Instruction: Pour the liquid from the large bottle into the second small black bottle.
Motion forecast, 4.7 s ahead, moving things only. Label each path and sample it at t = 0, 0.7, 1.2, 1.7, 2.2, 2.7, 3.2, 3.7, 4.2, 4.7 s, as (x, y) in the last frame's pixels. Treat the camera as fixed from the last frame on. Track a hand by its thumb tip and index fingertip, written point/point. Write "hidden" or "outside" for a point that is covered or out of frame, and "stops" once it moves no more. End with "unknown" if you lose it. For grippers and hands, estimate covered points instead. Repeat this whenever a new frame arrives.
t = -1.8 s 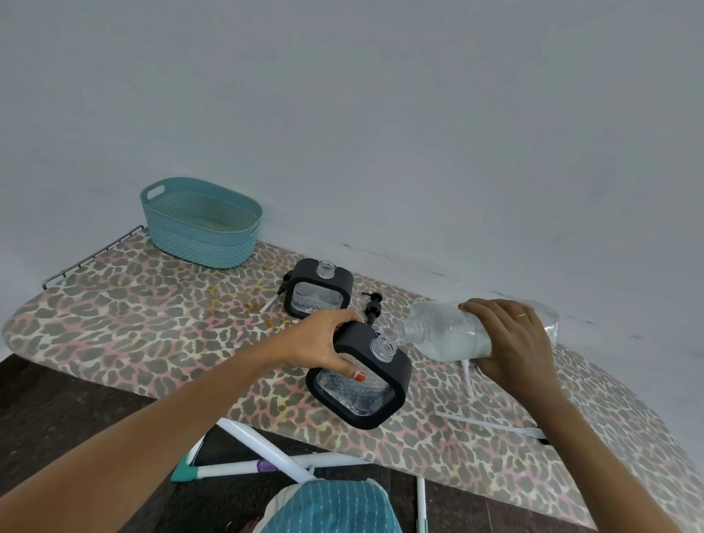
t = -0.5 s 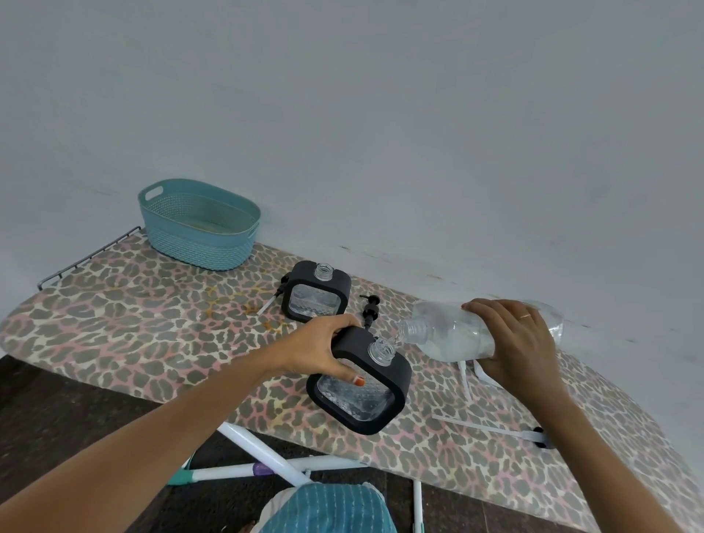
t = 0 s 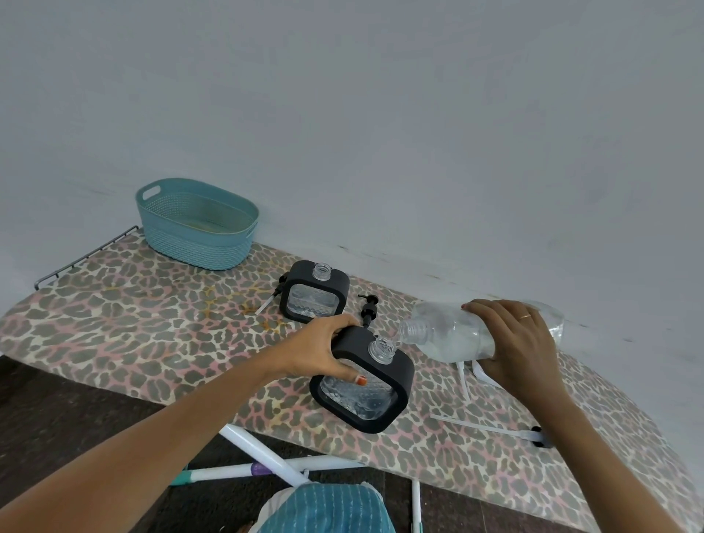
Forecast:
large clear plastic bottle: (480, 331) (482, 331) (484, 330) (485, 331) (485, 332) (487, 332) (484, 339) (476, 349) (510, 354) (537, 391)
small black dispenser bottle: (362, 379) (365, 380) (366, 381) (366, 382) (367, 383) (370, 383) (372, 383) (383, 383) (416, 351) (422, 329)
left hand: (364, 379)/(368, 336) (367, 381)/(369, 337) (367, 382)/(367, 339) (367, 385)/(367, 343) (370, 385)/(370, 342) (373, 385)/(374, 342) (376, 384)/(377, 343) (384, 384)/(385, 342) (414, 352)/(412, 318) (420, 334)/(412, 305)
right hand: (472, 347)/(469, 306) (472, 346)/(472, 306) (474, 347)/(474, 305) (477, 346)/(474, 306) (479, 345)/(474, 307) (486, 345)/(478, 307) (472, 352)/(476, 313) (455, 365)/(474, 325) (485, 372)/(525, 341) (509, 404)/(546, 376)

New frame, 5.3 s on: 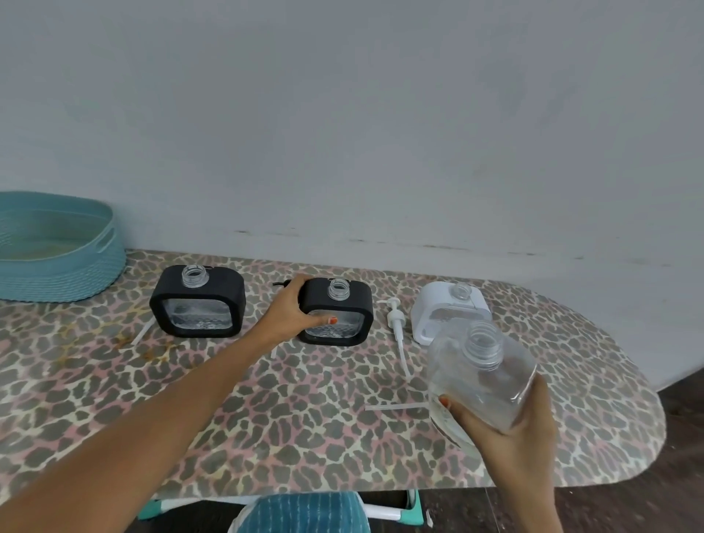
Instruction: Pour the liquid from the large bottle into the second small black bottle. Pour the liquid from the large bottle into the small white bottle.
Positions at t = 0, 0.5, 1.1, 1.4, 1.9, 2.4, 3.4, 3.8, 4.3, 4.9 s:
large clear plastic bottle: (480, 385) (527, 432) (568, 436) (562, 439) (537, 439) (392, 382) (325, 322) (331, 320) (338, 315) (344, 314)
small white dispenser bottle: (450, 311) (450, 311) (464, 318) (466, 318) (421, 339) (245, 381) (145, 437) (152, 441) (151, 446) (161, 446)
left hand: (335, 319)/(321, 284) (387, 284)/(382, 243) (453, 326)/(440, 284) (455, 323)/(436, 290) (410, 338)/(388, 296) (267, 373)/(250, 322) (192, 423)/(201, 359) (204, 415)/(189, 373) (206, 418)/(190, 375) (208, 418)/(202, 370)
right hand: (435, 400)/(494, 361) (489, 459)/(539, 407) (525, 450)/(582, 420) (507, 444)/(576, 430) (481, 456)/(552, 415) (354, 418)/(415, 354) (324, 345)/(315, 297) (334, 340)/(312, 298) (345, 332)/(316, 294) (356, 330)/(320, 293)

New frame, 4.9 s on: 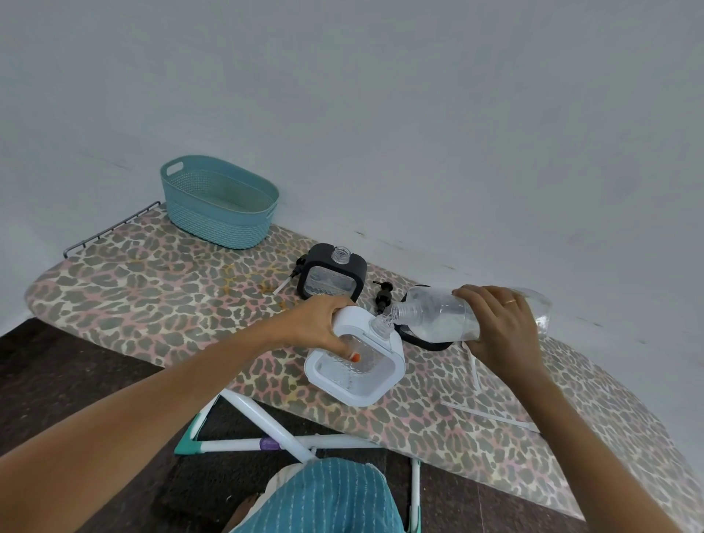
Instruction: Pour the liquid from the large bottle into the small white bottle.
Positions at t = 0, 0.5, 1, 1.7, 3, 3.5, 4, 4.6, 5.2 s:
large clear plastic bottle: (466, 314) (473, 313) (478, 311) (483, 311) (491, 309) (492, 309) (493, 310) (495, 313) (498, 312)
small white dispenser bottle: (355, 356) (358, 356) (359, 356) (361, 356) (365, 355) (367, 357) (368, 358) (373, 361) (375, 361)
left hand: (357, 357)/(359, 321) (360, 358)/(363, 321) (361, 358)/(363, 320) (364, 357)/(364, 322) (367, 359)/(369, 321) (368, 360)/(368, 324) (370, 361)/(370, 325) (376, 365)/(377, 326) (377, 364)/(376, 324)
right hand: (465, 331)/(459, 292) (475, 326)/(469, 288) (476, 324)/(471, 288) (480, 328)/(476, 288) (500, 319)/(484, 284) (502, 319)/(485, 286) (502, 320)/(484, 287) (505, 322)/(486, 289) (516, 314)/(491, 288)

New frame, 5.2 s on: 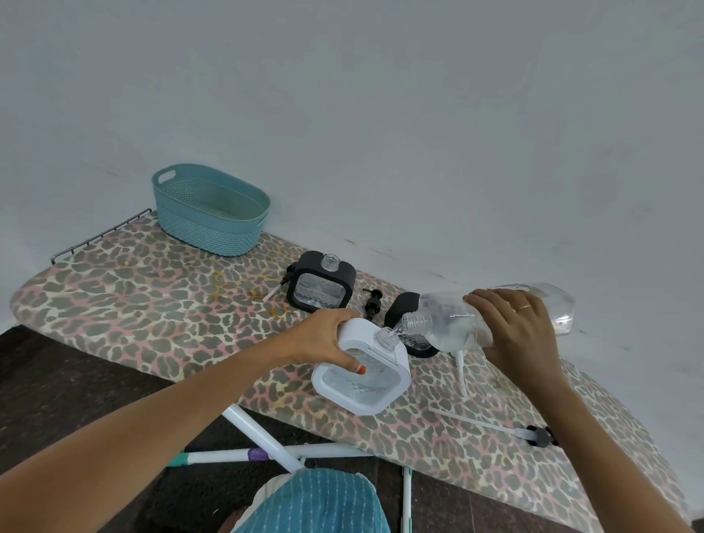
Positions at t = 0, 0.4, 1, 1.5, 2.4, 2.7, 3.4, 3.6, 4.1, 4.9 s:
large clear plastic bottle: (482, 318) (484, 314) (486, 314) (486, 312) (489, 305) (490, 302) (500, 307) (502, 312) (504, 347) (621, 410)
small white dispenser bottle: (362, 367) (363, 367) (364, 369) (364, 368) (366, 369) (367, 370) (376, 373) (379, 374) (391, 374) (508, 371)
left hand: (364, 370)/(364, 331) (365, 369)/(366, 332) (366, 372)/(365, 337) (366, 372)/(367, 334) (369, 373)/(369, 335) (370, 372)/(369, 336) (378, 376)/(379, 339) (381, 375)/(383, 339) (392, 377)/(393, 342) (509, 373)/(502, 338)
right hand: (499, 320)/(474, 294) (500, 315)/(473, 293) (499, 312)/(473, 291) (496, 315)/(470, 291) (494, 302)/(469, 289) (496, 299)/(467, 287) (503, 303)/(477, 291) (508, 309)/(480, 294) (497, 364)/(497, 323) (581, 408)/(635, 403)

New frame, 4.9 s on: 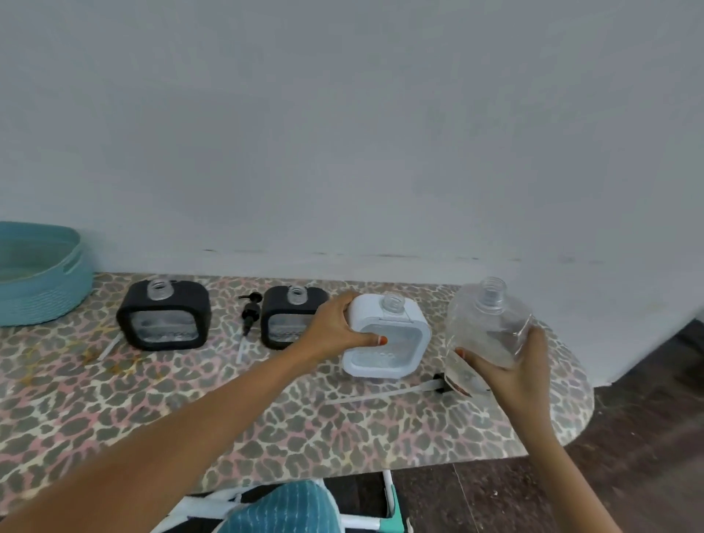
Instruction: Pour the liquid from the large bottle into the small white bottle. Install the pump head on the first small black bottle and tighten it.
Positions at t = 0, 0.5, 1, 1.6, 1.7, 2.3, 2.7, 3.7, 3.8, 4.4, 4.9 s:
large clear plastic bottle: (485, 339) (512, 343) (499, 320) (484, 302) (484, 302) (478, 313) stops
small white dispenser bottle: (386, 335) (405, 318) stops
black pump head with short tube: (119, 335) (119, 335) (119, 335) (119, 335) (119, 335) (119, 335) (119, 335) (119, 335) (119, 335) (124, 306) (96, 252)
left hand: (383, 339)/(370, 304) (406, 322)/(391, 294) (407, 323)/(392, 300) (404, 328)/(392, 298) (400, 328)/(390, 298) (400, 323)/(387, 276) (337, 303)/(334, 265) (61, 361)/(55, 327) (69, 356)/(63, 325) (72, 363)/(72, 343) (55, 360)/(69, 331)
right hand: (453, 350)/(500, 325) (488, 344)/(526, 325) (479, 319)/(520, 300) (477, 307)/(495, 281) (476, 308)/(497, 281) (490, 319)/(509, 307) (377, 307)/(380, 299) (120, 260)/(139, 256) (126, 276)/(145, 269) (133, 300)/(149, 293) (116, 252)/(131, 251)

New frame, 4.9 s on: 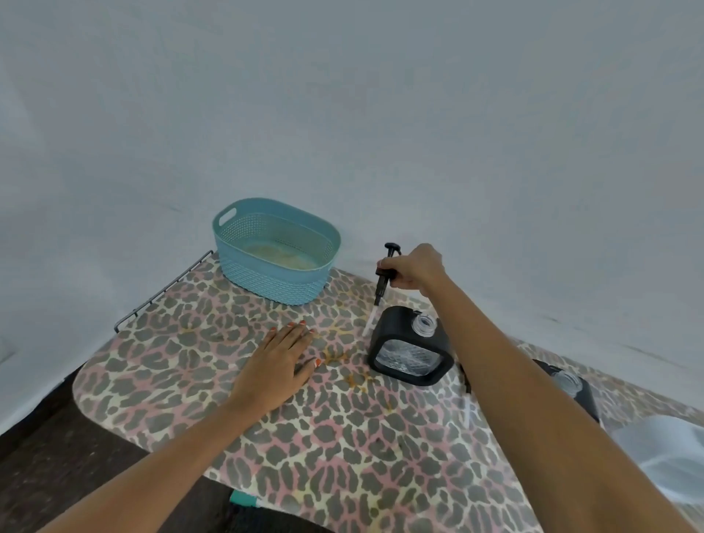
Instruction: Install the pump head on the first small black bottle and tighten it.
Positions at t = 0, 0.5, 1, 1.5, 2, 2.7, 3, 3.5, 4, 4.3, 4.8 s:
black pump head with short tube: (386, 273) (493, 239) (488, 277) (442, 317) stops
left hand: (318, 359)/(313, 324) (412, 343)/(393, 287) (430, 350)/(419, 303) (426, 343)/(421, 305) stops
right hand: (378, 266)/(395, 270) (478, 226)/(481, 232) (463, 273)/(465, 265) (424, 318)/(433, 303) (409, 325)/(436, 303) (415, 324)/(428, 300) (414, 322)/(435, 309) (417, 326)/(428, 308) (415, 325)/(421, 310) (417, 322)/(426, 308) (421, 317)/(424, 314)

